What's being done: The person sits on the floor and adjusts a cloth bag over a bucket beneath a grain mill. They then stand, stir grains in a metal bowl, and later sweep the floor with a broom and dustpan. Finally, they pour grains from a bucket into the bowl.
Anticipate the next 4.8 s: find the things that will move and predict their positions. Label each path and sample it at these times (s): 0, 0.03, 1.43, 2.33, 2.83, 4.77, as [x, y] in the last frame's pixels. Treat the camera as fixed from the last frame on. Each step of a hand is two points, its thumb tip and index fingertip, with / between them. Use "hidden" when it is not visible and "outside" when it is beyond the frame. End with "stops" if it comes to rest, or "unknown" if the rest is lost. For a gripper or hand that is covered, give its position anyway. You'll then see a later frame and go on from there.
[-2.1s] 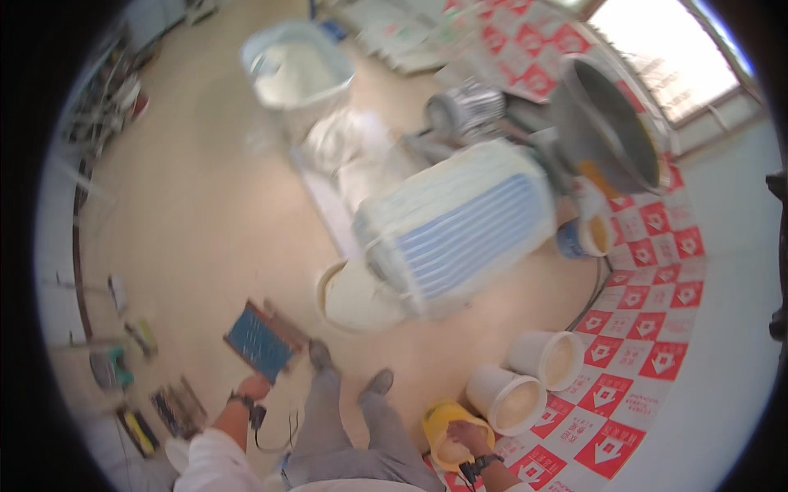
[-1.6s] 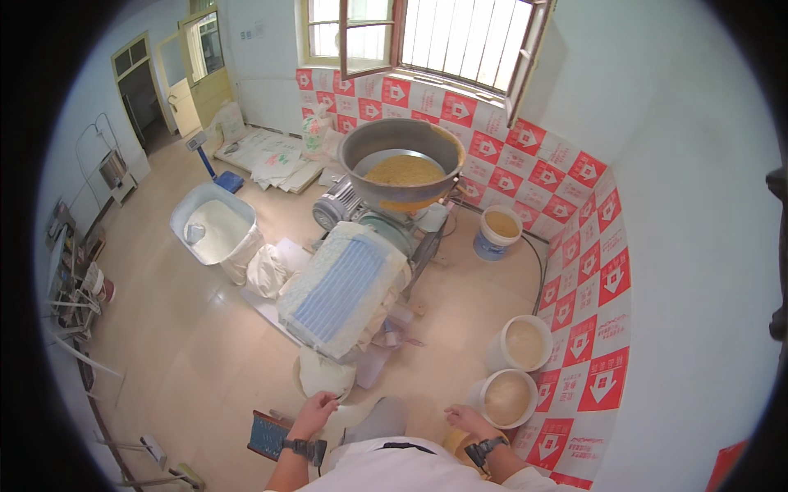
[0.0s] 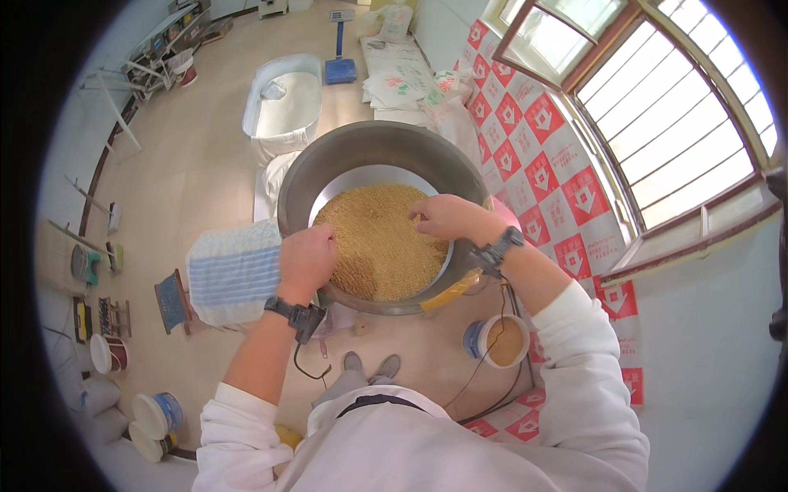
left hand: [328, 235]/[325, 241] [328, 236]/[326, 242] [334, 242]/[333, 246] [331, 235]/[331, 239] [321, 232]/[324, 235] [325, 305]/[297, 289]
right hand: [422, 224]/[414, 214] [421, 225]/[414, 215] [386, 207]/[387, 191] [416, 248]/[418, 233] [439, 318]/[448, 294] [480, 331]/[481, 326]

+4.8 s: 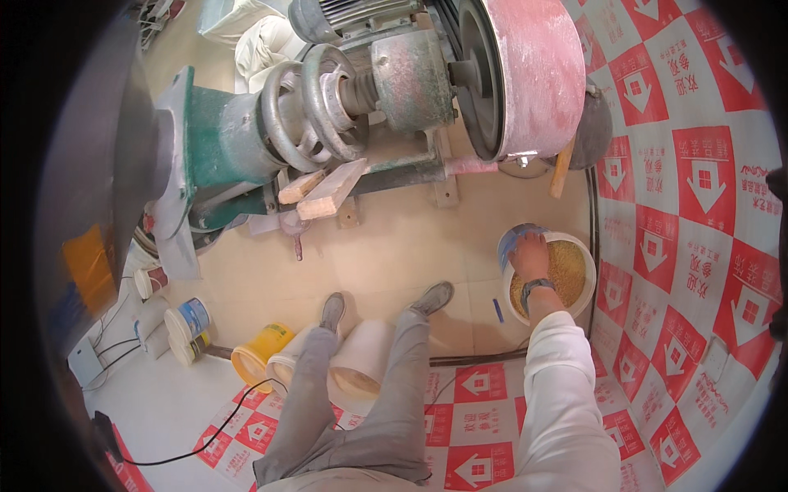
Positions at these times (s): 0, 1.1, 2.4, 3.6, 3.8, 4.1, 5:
white and blue plastic bucket of grain: [548, 273] [454, 320] hidden hidden hidden hidden hidden
left hand: [56, 341]/[57, 311] [87, 388]/[68, 375] [103, 370]/[99, 344] unknown
right hand: [515, 253]/[520, 242] [444, 352]/[453, 355] unknown

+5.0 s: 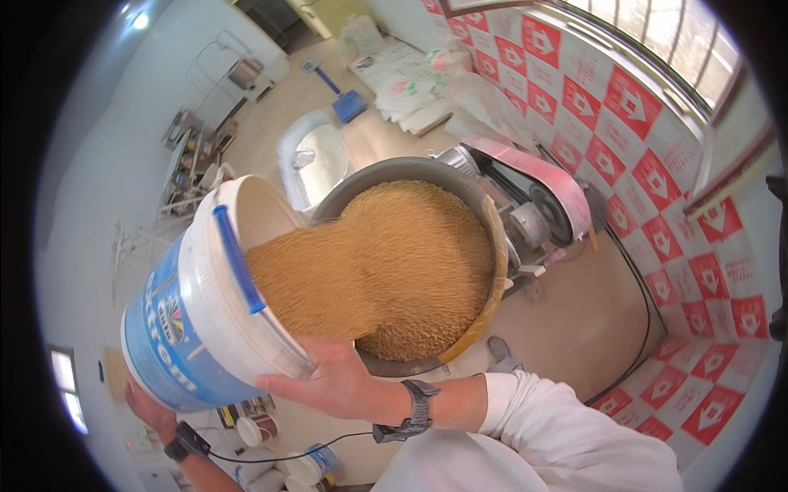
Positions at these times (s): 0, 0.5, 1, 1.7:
white and blue plastic bucket of grain: [215, 301] [203, 288] [220, 270] [203, 264]
left hand: [122, 377]/[134, 350] [106, 371]/[120, 340] [101, 355]/[119, 331] [76, 349]/[95, 323]
right hand: [264, 380]/[263, 342] [255, 371]/[253, 332] [264, 373]/[259, 322] [257, 372]/[252, 327]

